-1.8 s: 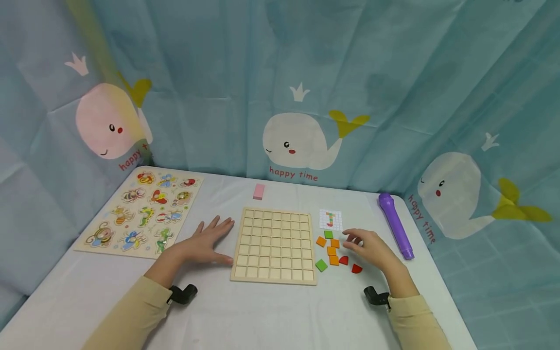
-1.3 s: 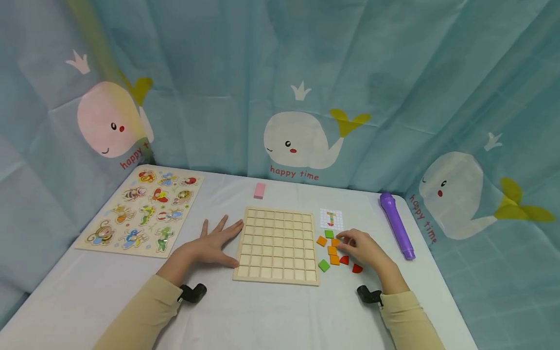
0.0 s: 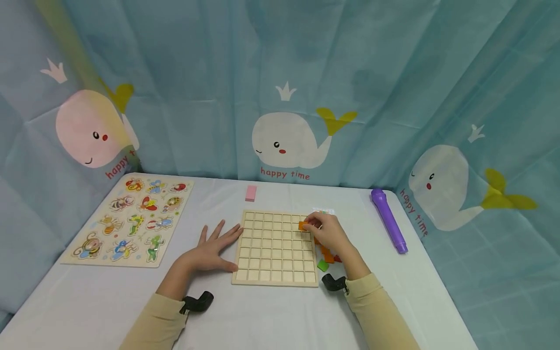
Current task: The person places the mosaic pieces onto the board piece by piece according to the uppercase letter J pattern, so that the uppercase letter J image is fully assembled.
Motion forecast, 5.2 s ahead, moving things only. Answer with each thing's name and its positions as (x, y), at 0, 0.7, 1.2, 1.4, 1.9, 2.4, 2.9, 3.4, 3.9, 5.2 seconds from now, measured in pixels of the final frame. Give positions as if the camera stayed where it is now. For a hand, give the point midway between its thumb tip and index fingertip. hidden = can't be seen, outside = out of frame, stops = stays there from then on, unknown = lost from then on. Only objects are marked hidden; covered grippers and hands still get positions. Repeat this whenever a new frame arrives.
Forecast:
orange square tile: (303, 226) (270, 224) (260, 222) (259, 221) (268, 223) stops
orange square tile: (317, 241) (317, 241) (317, 241) (317, 241) (317, 241) hidden hidden hidden (319, 240) (292, 221)
right hand: (298, 227) (267, 225) (256, 222) (254, 221) (262, 223) (268, 221) (294, 225) (308, 238) (312, 242) (287, 220)

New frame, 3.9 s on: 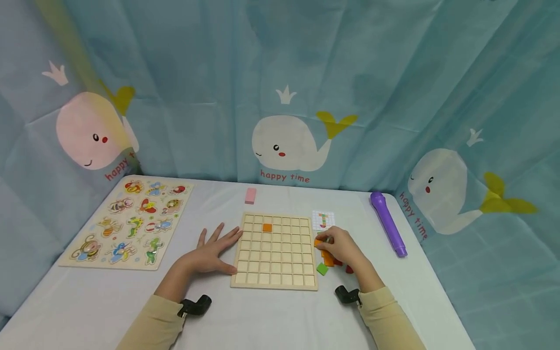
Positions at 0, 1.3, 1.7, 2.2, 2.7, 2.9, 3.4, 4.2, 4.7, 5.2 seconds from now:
orange square tile: (318, 243) (291, 224) (287, 226) stops
green square tile: hidden hidden hidden hidden hidden hidden hidden (323, 237) (316, 231) (298, 226)
right hand: (311, 245) (287, 223) (283, 225) (280, 228) (286, 228) (293, 228) (310, 231) (318, 241) (311, 235) (293, 227)

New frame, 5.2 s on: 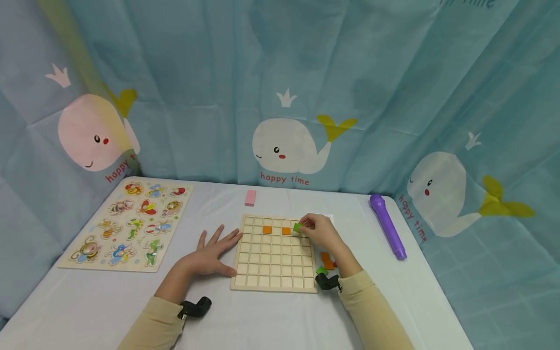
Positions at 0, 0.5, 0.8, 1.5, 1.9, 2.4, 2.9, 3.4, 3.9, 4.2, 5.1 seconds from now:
green square tile: (297, 227) (283, 227) (278, 227) stops
orange square tile: (325, 257) (325, 257) (325, 257) (325, 257) (325, 257) (325, 257) (325, 257) (325, 256) (327, 253) (322, 241) (294, 233)
right hand: (293, 229) (279, 226) (273, 227) (272, 227) (283, 228) (299, 234) (313, 243) (320, 257) (323, 256) (318, 246) (288, 234)

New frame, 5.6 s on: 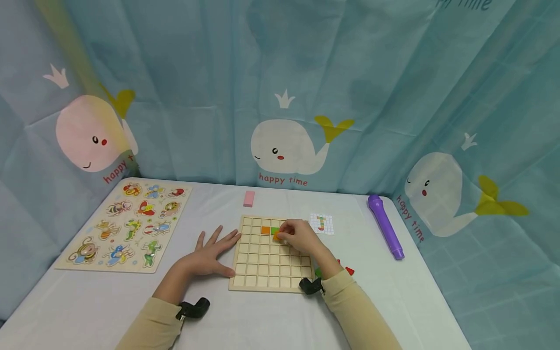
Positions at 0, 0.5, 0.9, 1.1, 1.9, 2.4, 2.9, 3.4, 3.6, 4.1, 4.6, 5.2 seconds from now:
green square tile: (318, 272) (318, 272) (318, 272) (318, 272) (318, 272) (318, 272) (320, 272) (313, 253) (308, 248) (291, 241) (277, 246) (275, 250)
right hand: (272, 236) (268, 239) (269, 240) (273, 238) (301, 247) (310, 267) (315, 276) (309, 257) (303, 250) (286, 242) (274, 246) (270, 249)

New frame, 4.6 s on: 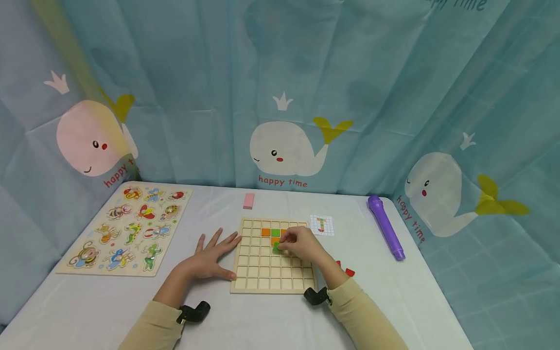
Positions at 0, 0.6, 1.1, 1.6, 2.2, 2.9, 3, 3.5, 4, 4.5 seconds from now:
orange square tile: (327, 265) (327, 265) (327, 265) (327, 265) (327, 265) (326, 264) (325, 261) (306, 252) (283, 257) (276, 261)
right hand: (274, 248) (270, 251) (278, 248) (296, 249) (316, 257) (322, 267) (321, 265) (301, 254) (278, 257) (271, 261)

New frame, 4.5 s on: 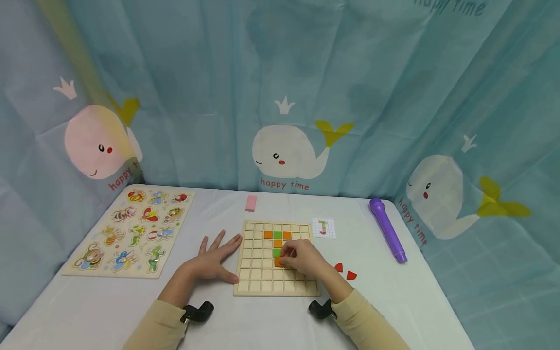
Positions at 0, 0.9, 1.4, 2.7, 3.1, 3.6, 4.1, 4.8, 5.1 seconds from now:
red quarter-circle tile: (339, 267) hidden hidden (306, 256) (289, 259) (277, 272) stops
right hand: (273, 263) (291, 261) (322, 265) (299, 253) (283, 261) (274, 273) (272, 275) (292, 266) (308, 264)

